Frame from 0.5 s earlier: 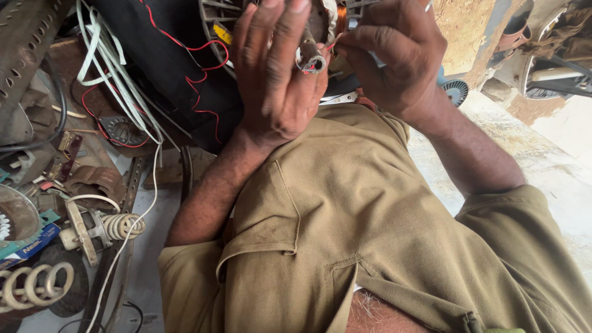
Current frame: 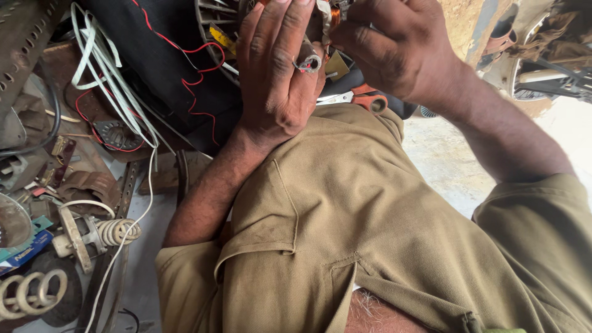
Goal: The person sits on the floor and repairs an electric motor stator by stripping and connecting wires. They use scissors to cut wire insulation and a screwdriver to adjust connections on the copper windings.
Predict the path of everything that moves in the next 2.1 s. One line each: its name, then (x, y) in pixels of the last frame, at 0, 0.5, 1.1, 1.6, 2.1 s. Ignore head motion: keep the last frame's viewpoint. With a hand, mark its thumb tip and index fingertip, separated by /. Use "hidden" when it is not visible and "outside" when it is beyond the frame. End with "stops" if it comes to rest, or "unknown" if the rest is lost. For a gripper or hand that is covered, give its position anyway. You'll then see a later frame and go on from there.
left hand: (313, 48)/(314, 44) (313, 53)/(313, 41) (308, 53)/(311, 33) (311, 57)/(308, 46) (310, 58)/(307, 52)
right hand: (346, 40)/(338, 35) (351, 48)/(347, 23) (356, 21)/(355, 15) (339, 36)/(343, 39) (342, 49)/(339, 40)

